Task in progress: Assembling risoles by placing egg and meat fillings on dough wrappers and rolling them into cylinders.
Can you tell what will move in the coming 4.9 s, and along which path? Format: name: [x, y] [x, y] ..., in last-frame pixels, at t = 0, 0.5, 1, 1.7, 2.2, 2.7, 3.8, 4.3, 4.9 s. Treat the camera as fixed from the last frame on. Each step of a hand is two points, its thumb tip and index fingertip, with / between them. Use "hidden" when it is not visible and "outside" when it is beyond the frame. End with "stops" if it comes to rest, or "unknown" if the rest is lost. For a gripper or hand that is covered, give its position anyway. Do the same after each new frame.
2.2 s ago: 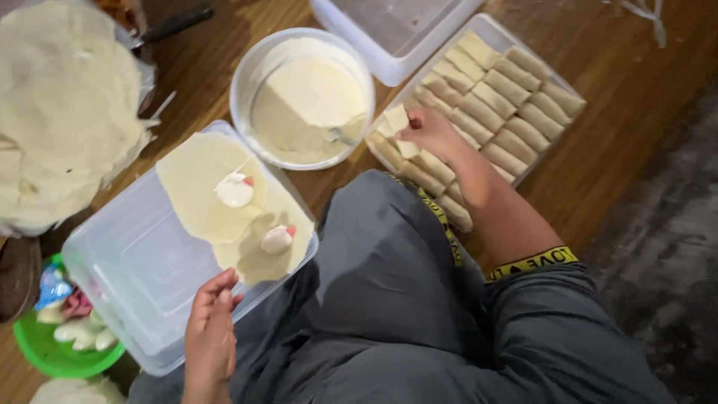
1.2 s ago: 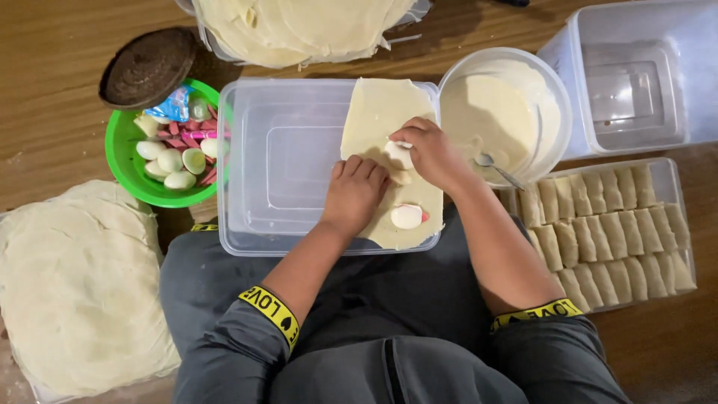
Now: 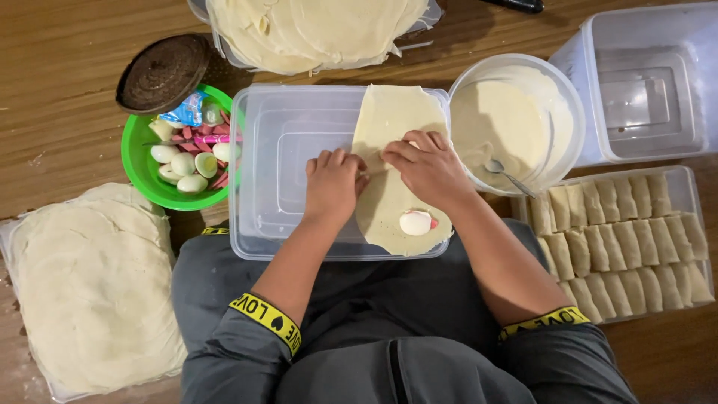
dough wrapper with egg and sausage filling: [399, 132] [405, 129] [396, 122] [395, 127] [389, 115] [394, 114] [400, 102] [404, 97] [411, 81]
left hand: [369, 177]/[360, 170] [394, 169]/[395, 161] [395, 177]/[393, 143] [390, 164]/[388, 136] [407, 182]/[407, 146] [402, 181]/[402, 148] [383, 117]/[378, 106] [386, 124]/[383, 106] [390, 102]/[392, 88]
right hand: [402, 162]/[387, 157] [444, 151]/[441, 149] [420, 156]/[417, 154] [408, 165]/[406, 135] [416, 119]/[411, 111] [415, 124]/[416, 122] [417, 104]/[411, 102] [410, 121]/[407, 103] [416, 105]/[412, 84]

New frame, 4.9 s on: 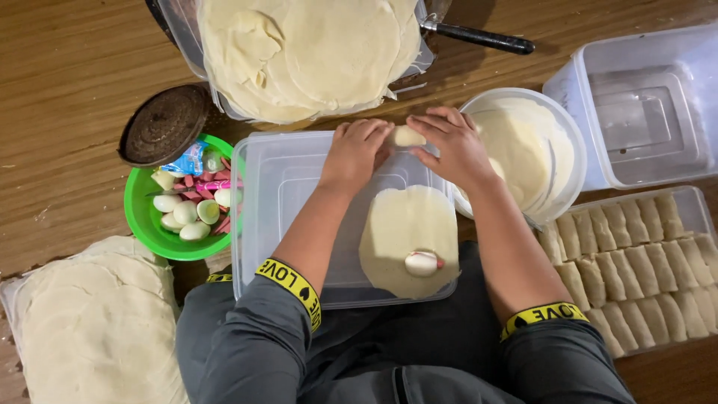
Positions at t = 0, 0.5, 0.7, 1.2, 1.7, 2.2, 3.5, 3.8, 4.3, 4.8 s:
dough wrapper with egg and sausage filling: [407, 136] [435, 234] [486, 282] [655, 260] [589, 219] [583, 239] stops
dough wrapper with egg and sausage filling: [409, 244] [409, 244] [409, 244] [409, 244] [409, 244] [409, 244] [405, 204] [403, 211] [409, 198] [402, 203]
left hand: [389, 141]/[391, 127] [376, 176]/[433, 174] [376, 203]/[457, 204] [507, 309]/[514, 310] [396, 282]/[410, 275] [380, 283]/[372, 265] [383, 270]/[375, 257] [379, 271]/[380, 273] [440, 283]/[431, 247] [406, 275]/[399, 248]
right hand: [415, 145]/[410, 125] [437, 212]/[430, 171] [446, 308]/[458, 231] [611, 244]/[586, 226] [566, 217]/[574, 211] [553, 223]/[563, 215] [408, 275]/[393, 268] [459, 235]/[446, 223] [451, 236]/[453, 231] [425, 252]/[426, 248]

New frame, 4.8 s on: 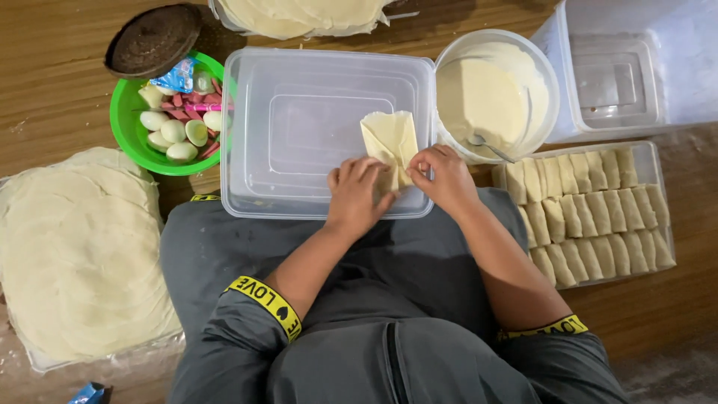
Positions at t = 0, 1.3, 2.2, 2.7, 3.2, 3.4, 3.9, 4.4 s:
dough wrapper with egg and sausage filling: [390, 146] [395, 134] [397, 118] [400, 163] [556, 166] [561, 164] hidden hidden
left hand: [392, 197]/[388, 170] [385, 142]/[379, 138] [379, 131]/[379, 107] [376, 154]/[416, 141] [421, 216]/[426, 185] [342, 196]/[347, 180] [162, 242]/[167, 230] [59, 245]/[24, 239]
right hand: [413, 172]/[414, 167] [411, 137]/[402, 130] [407, 116]/[404, 93] [402, 201]/[420, 136] [576, 180]/[577, 162] [576, 170]/[576, 167] [526, 187]/[528, 182] [507, 121]/[528, 128]

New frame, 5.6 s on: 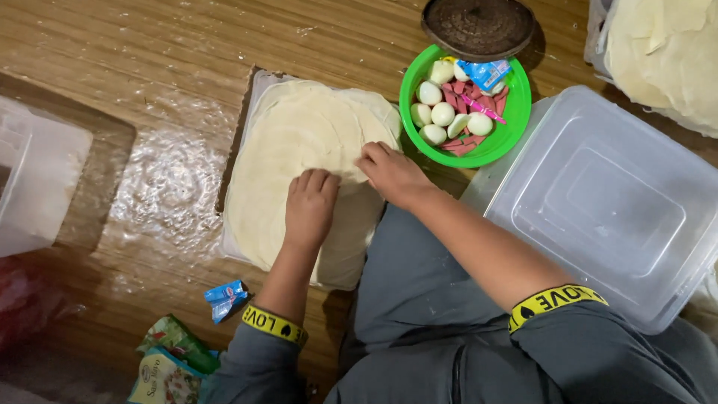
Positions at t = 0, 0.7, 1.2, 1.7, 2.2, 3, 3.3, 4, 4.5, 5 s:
round dough wrapper: [340, 196] [339, 244] [543, 259] [562, 217] [554, 206] stops
round dough wrapper: hidden hidden hidden hidden hidden [356, 194] [352, 191] [348, 199] [345, 205] [348, 192]
left hand: [337, 185]/[337, 180] [325, 269]/[332, 259] [580, 253]/[566, 258] [550, 238]/[536, 232] [361, 166]/[337, 137] [347, 168]/[343, 164] [338, 171]/[311, 148] [320, 185]/[315, 176] [330, 188]/[324, 183] [345, 214]/[338, 209]
right hand: [366, 178]/[368, 169] [379, 257]/[369, 245] [651, 289]/[639, 283] [571, 291]/[576, 277] [427, 206]/[427, 179] [370, 168]/[368, 160] [374, 165]/[374, 158] [342, 169]/[334, 163] [338, 179]/[338, 170] [369, 189]/[367, 184]

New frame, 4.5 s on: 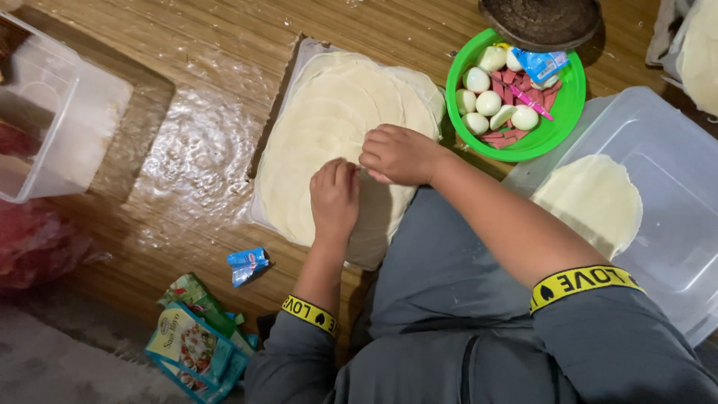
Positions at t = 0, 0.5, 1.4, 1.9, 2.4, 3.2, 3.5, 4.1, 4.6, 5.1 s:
round dough wrapper: [368, 191] [372, 178] [432, 281] outside outside [685, 321] stops
torn dough wrapper: hidden hidden hidden hidden hidden hidden [360, 202] [393, 213] [393, 224] [379, 223]
left hand: [360, 171]/[354, 166] [374, 201]/[367, 195] [417, 301]/[427, 286] outside [652, 369]/[678, 353] [359, 189]/[341, 156] [351, 185]/[356, 169] [387, 199]/[385, 196] [374, 225]/[379, 222] [368, 236]/[377, 225]
right hand: [370, 163]/[371, 154] [400, 178]/[399, 173] [480, 293]/[464, 278] outside outside [387, 189]/[384, 155] [369, 171]/[366, 160] [408, 188]/[412, 183] [412, 219]/[417, 216] [398, 216]/[403, 219]

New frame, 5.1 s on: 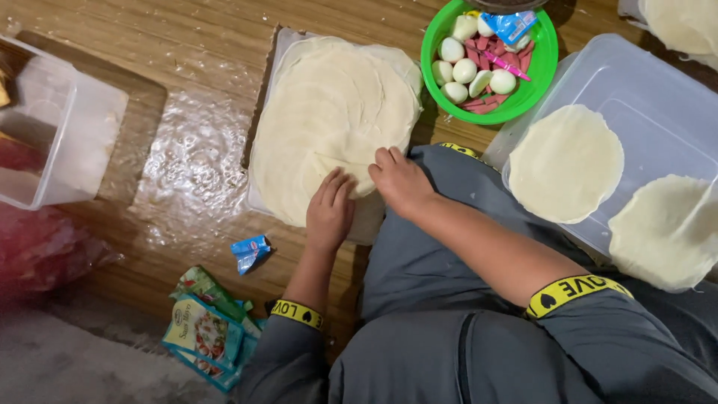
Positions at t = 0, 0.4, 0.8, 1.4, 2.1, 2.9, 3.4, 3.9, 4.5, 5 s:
torn dough wrapper: [353, 177] [338, 211] [356, 259] [363, 209] [351, 229] outside outside outside stops
left hand: [344, 193]/[352, 180] [314, 246]/[329, 233] [326, 281]/[347, 261] [347, 209]/[351, 196] [347, 246]/[347, 226] [618, 14]/outside outside outside outside [567, 4]/outside
right hand: [373, 172]/[378, 173] [354, 234]/[355, 236] [387, 272]/[382, 268] [377, 209]/[375, 185] [366, 230]/[357, 222] outside outside outside outside outside

